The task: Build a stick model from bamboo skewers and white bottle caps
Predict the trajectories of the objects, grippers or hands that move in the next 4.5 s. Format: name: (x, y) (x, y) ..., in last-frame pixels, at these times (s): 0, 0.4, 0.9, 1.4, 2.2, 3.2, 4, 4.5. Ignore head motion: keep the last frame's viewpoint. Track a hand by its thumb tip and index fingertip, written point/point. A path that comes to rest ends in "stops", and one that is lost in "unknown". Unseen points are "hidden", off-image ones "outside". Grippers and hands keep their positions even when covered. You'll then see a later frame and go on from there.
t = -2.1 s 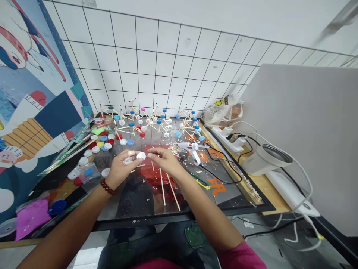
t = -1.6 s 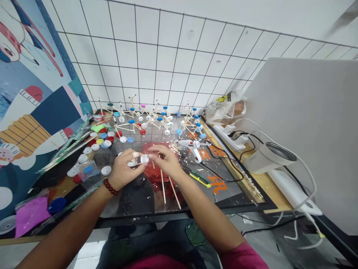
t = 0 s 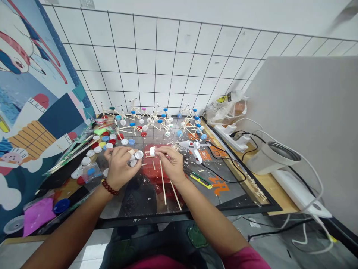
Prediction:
white bottle cap with a hole: (139, 155) (139, 158) (139, 161) (140, 163) (140, 166) (140, 164) (137, 158) (139, 161)
white bottle cap on a short skewer: (152, 152) (146, 157) (145, 158) (146, 160) (144, 164) (145, 163) (149, 156) (146, 159)
left hand: (139, 158)/(139, 154) (139, 161)/(138, 156) (140, 163)/(139, 159) (142, 165)/(141, 161) (143, 170)/(141, 163) (143, 169)/(140, 162) (139, 164)/(135, 154) (144, 168)/(142, 157)
right hand: (157, 152)/(154, 153) (151, 157)/(148, 158) (150, 159)/(146, 160) (151, 159)/(147, 162) (152, 164)/(146, 167) (151, 161)/(147, 165) (153, 156)/(152, 156) (150, 157)/(148, 158)

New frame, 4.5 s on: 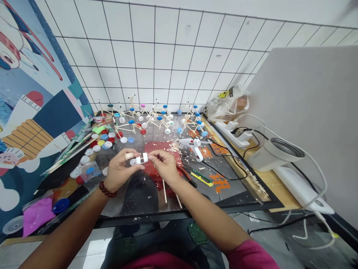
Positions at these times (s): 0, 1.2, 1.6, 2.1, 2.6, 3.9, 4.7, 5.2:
white bottle cap with a hole: (139, 160) (134, 156) (134, 155) (151, 147) (155, 155) stops
white bottle cap on a short skewer: (145, 158) (148, 172) stops
white hot glue gun: (192, 144) (192, 144) (192, 143) (197, 134) (165, 132) hidden (166, 140) (166, 141)
left hand: (143, 167)/(141, 156) (134, 158)/(135, 146) (136, 158)/(136, 151) (149, 150)/(153, 143) (141, 146)/(143, 134) (132, 158)/(136, 151) (126, 159)/(131, 150) (127, 160)/(131, 152)
right hand: (150, 156)/(148, 157) (190, 158)/(195, 161) (187, 148)/(189, 147) (192, 140)/(192, 139) (167, 139)/(167, 143) unknown

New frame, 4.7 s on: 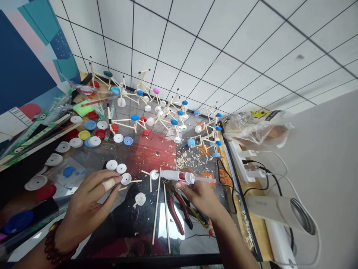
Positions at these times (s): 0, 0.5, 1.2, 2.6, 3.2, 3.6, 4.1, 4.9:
white bottle cap with a hole: (154, 175) (154, 175) (154, 175) (153, 180) (148, 169) (146, 172) (157, 164) (148, 168)
white hot glue gun: (180, 177) (180, 178) (175, 175) (189, 198) (211, 196) (210, 180) (205, 181) (173, 168)
left hand: (115, 187)/(124, 180) (115, 188)/(124, 181) (117, 189)/(125, 183) (150, 188)/(154, 174) (147, 171)/(151, 168) (146, 174)/(149, 167) (155, 167)/(158, 162) (126, 171)/(130, 163)
right hand: (178, 183)/(177, 184) (178, 183)/(179, 186) (175, 179)/(179, 184) (182, 199)/(184, 201) (199, 197)/(196, 196) (203, 183)/(202, 180) (197, 183)/(194, 181) (172, 173)/(173, 175)

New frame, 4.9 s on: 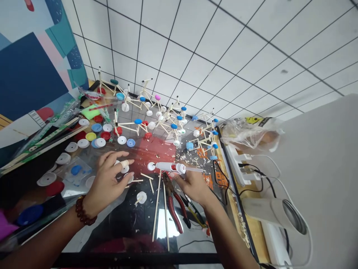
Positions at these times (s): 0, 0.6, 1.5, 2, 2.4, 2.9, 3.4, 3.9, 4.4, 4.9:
white bottle cap with a hole: (151, 166) (151, 166) (151, 166) (151, 166) (150, 173) (156, 171) (156, 173) (157, 182) (156, 188) (153, 190)
white hot glue gun: (173, 167) (169, 163) (163, 158) (161, 158) (172, 170) (194, 176) (209, 175) stops
left hand: (130, 170)/(134, 163) (129, 169)/(134, 162) (129, 171)/(134, 164) (130, 171)/(135, 164) (146, 178)/(149, 163) (153, 169)/(155, 168) (150, 173)/(153, 166) (152, 182)/(156, 173) (152, 185)/(156, 176) (149, 187)/(153, 180)

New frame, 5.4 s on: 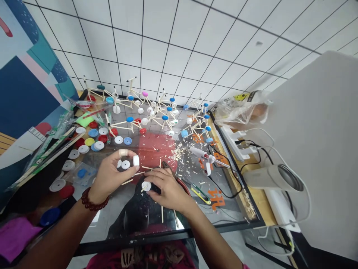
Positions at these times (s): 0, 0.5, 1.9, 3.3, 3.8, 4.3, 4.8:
white bottle cap with a hole: (136, 161) (150, 173) (155, 177) (155, 179) (155, 179) (154, 179) (151, 179)
white bottle cap on a short skewer: (146, 186) (165, 175) (159, 178) (160, 179) (159, 178) (159, 178) (156, 178)
left hand: (139, 166)/(136, 158) (153, 177)/(152, 168) (155, 183)/(159, 173) (155, 183)/(160, 173) (157, 183)/(160, 173) (157, 183)/(160, 173) (158, 183)/(157, 173)
right hand: (151, 191)/(145, 182) (170, 178)/(170, 171) (165, 181)/(165, 172) (161, 184)/(157, 170) stops

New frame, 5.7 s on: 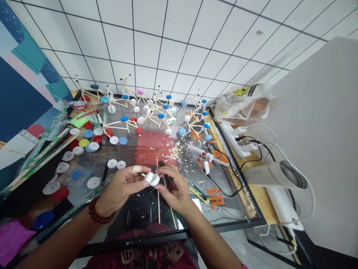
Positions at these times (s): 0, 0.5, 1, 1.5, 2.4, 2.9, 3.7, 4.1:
white bottle cap with a hole: (149, 178) (138, 164) (137, 163) (146, 173) (149, 177) (149, 179) (148, 187) (147, 187)
white bottle cap on a short skewer: (155, 180) (141, 166) (141, 161) (151, 172) (154, 175) (154, 177) (153, 185) (152, 185)
left hand: (150, 183)/(151, 171) (135, 163)/(135, 158) (133, 164)/(137, 158) (144, 172)/(146, 167) (152, 182)/(152, 168) (151, 178)/(155, 173) (156, 196)/(157, 178) (154, 190)/(155, 180)
right hand: (156, 186)/(157, 172) (181, 168)/(177, 167) (166, 175)/(170, 179) (152, 187)/(159, 165) (154, 187)/(159, 165) (160, 179)/(157, 175) (159, 181)/(156, 183) (159, 182)/(155, 185)

